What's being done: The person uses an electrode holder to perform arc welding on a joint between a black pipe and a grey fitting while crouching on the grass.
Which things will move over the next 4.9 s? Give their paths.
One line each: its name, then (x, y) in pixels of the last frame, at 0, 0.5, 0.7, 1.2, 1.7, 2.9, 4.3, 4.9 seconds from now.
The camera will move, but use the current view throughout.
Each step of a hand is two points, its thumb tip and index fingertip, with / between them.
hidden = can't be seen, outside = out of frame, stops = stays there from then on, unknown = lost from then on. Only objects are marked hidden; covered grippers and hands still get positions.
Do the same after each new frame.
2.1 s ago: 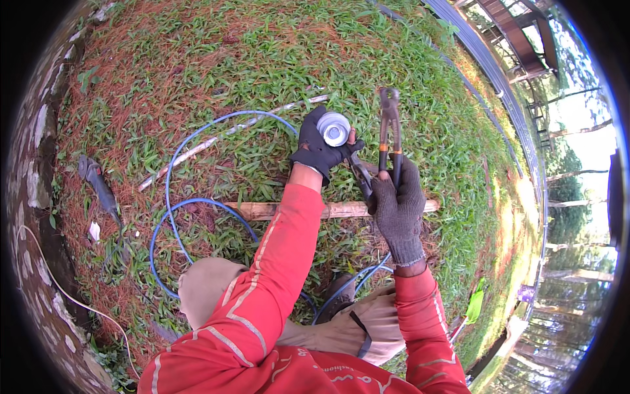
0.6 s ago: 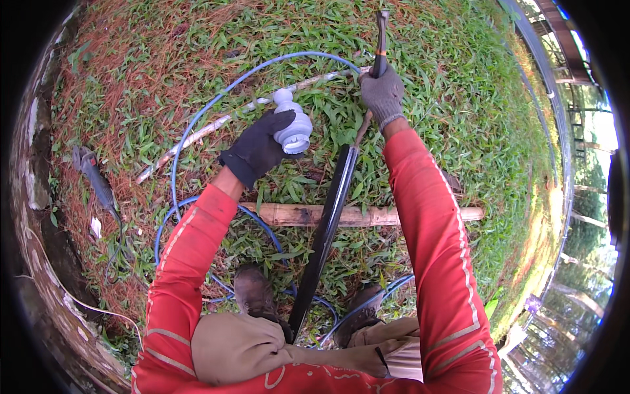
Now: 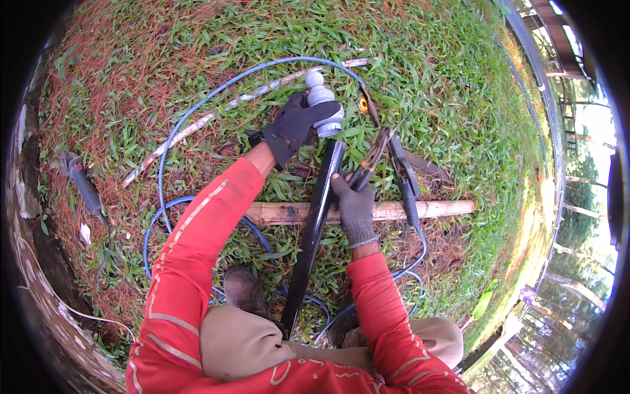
grey ball-topped finial fitting: (323, 104) (344, 112) (336, 104) (342, 115) (344, 120) (523, 69) (479, 132) (458, 141)
pincers with black and orange handles: (370, 161) (364, 165) (365, 165) (369, 165) (367, 165) (561, 210) (525, 244) (503, 235)
black metal pipe: (312, 234) (312, 234) (311, 233) (312, 233) (312, 235) outside stops
left hand: (334, 105)/(332, 100) (351, 113)/(351, 101) (347, 105)/(343, 95) (353, 121)/(348, 113) (353, 130)/(348, 115) (522, 7)/(533, 23) (488, 75)/(490, 89) (471, 89)/(476, 106)
right hand: (333, 176)/(343, 181) (325, 185)/(339, 186) (325, 185)/(339, 186) (326, 188)/(340, 187) (325, 186)/(339, 185) (521, 272)/(552, 232) (488, 290)/(509, 265) (473, 282)/(499, 249)

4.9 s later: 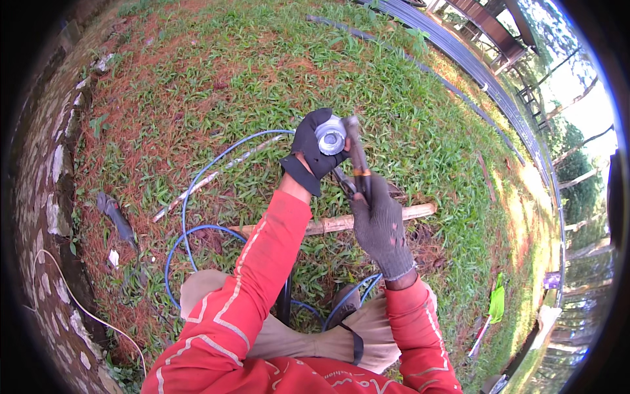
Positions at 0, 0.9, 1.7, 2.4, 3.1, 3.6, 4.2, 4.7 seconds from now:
pincers with black and orange handles: (359, 160) (366, 155) (373, 152) (356, 158) (357, 160) (369, 153) (344, 167) (357, 159)
right hand: (360, 194)/(368, 171) (362, 195)/(366, 173) (360, 191)/(367, 169) (352, 194)/(355, 177) (354, 196)/(359, 179) (357, 190)/(364, 172) (348, 198)/(350, 179) (359, 193)/(361, 178)

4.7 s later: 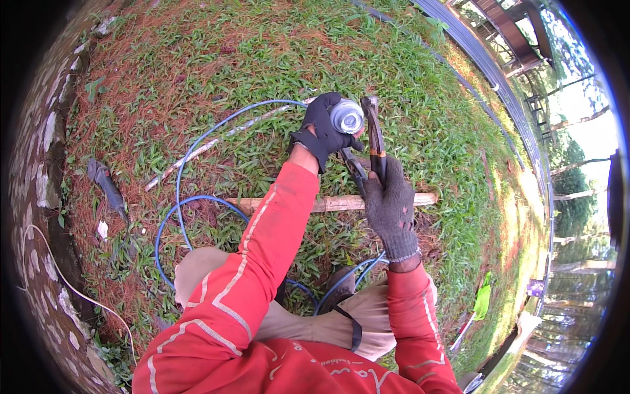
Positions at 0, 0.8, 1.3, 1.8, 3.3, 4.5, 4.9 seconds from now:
pincers with black and orange handles: (376, 140) (376, 142) (366, 141) (365, 148) (359, 151) stops
right hand: (375, 176)/(378, 160) (370, 178)/(376, 165) (367, 177)/(371, 158) stops

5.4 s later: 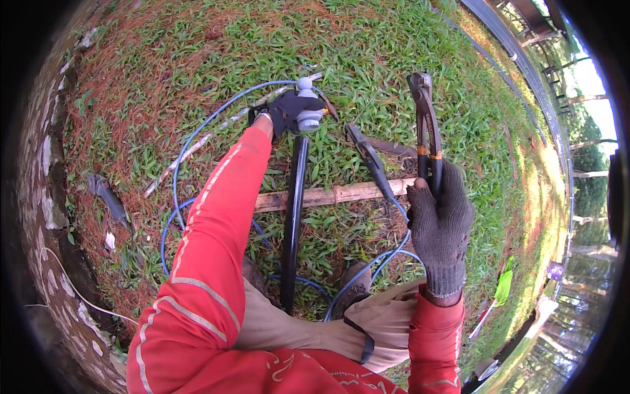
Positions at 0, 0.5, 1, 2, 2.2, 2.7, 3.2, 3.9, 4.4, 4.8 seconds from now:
grey ball-topped finial fitting: (308, 104) (303, 115) (303, 117) (307, 122) stops
pincers with black and orange handles: (426, 135) (405, 137) (397, 141) (391, 146) (390, 147) (392, 149) (395, 153) (393, 154) (390, 155) (387, 156)
left hand: (322, 102)/(315, 103) (312, 111)/(310, 112) (313, 119)/(309, 116) (312, 114)/(310, 116) stops
right hand: (421, 178)/(425, 168) (410, 174)/(413, 161) (405, 179)/(412, 161) (400, 184)/(407, 164) (398, 185)/(405, 165) (400, 187)/(404, 167) (402, 190)/(408, 176) (401, 192)/(406, 177) stops

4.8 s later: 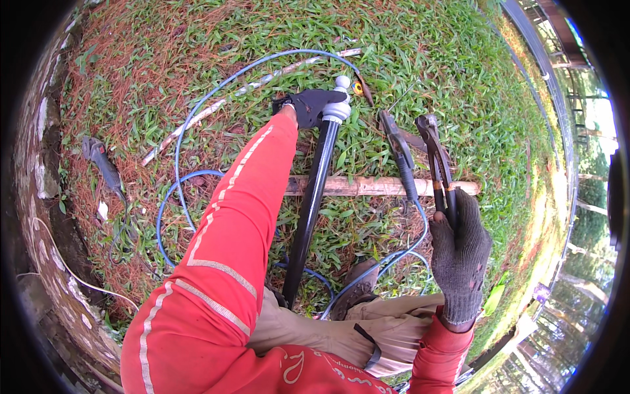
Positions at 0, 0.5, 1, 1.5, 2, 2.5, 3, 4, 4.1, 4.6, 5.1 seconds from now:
grey ball-topped finial fitting: (339, 100) (338, 100) (337, 102) (336, 101) (336, 100) (338, 101) (323, 58) (308, 100) stops
pincers with black and orange handles: (438, 168) (435, 169) (433, 170) (430, 172) (426, 174) (426, 178) (375, 218) (380, 224) stops
blue ground cable with metal clamp: (303, 51) (303, 51) (303, 51) (303, 51) (303, 51) (303, 51) (303, 51) (294, 52) (297, 56) (268, 64) (240, 221)
left hand: (347, 93)/(344, 96) (345, 92)/(343, 97) (344, 95)/(342, 99) (344, 95)/(340, 97) (344, 93)/(343, 98) (344, 94)/(343, 98) (328, 51)/(331, 54) (283, 56)/(282, 48) (282, 64)/(282, 58) (232, 85)/(233, 67) (221, 229)/(232, 197)
right hand: (440, 214)/(451, 194) (438, 212)/(447, 193) (438, 215)/(446, 195) (435, 218)/(445, 196) (435, 219)/(442, 198) (435, 220)/(440, 199) (395, 231)/(393, 223) (318, 233)/(326, 217) (312, 238)/(318, 225) (327, 215)/(329, 214) (270, 204)/(275, 201)

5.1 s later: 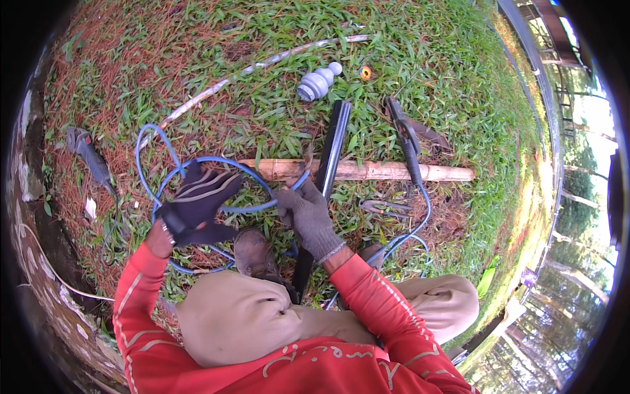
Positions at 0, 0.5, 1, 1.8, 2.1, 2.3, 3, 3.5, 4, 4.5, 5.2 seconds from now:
grey ball-topped finial fitting: (318, 83) (318, 83) (318, 83) (318, 83) (318, 83) (318, 83) (318, 83) (325, 71) (342, 66) (351, 81) (351, 85)
blue ground cable with metal clamp: (251, 209) (263, 181) (260, 192) (263, 188) (261, 192) (262, 191) (286, 178) stops
left hand: (232, 218)/(245, 183) (302, 181)/(300, 171) (296, 183)/(294, 175) (304, 171)/(298, 171) (309, 174)/(301, 169) (312, 176)/(301, 168) (302, 152)/(276, 141) (326, 77)/(324, 69) (361, 68)/(348, 57) (369, 84)/(358, 79) (365, 73)/(355, 83)
right hand: (283, 190)/(287, 187) (321, 192)/(332, 197) (304, 224)/(313, 215) (307, 228)/(317, 217) (308, 229)/(317, 217) (308, 228)/(316, 215) (303, 223)/(313, 210) stops

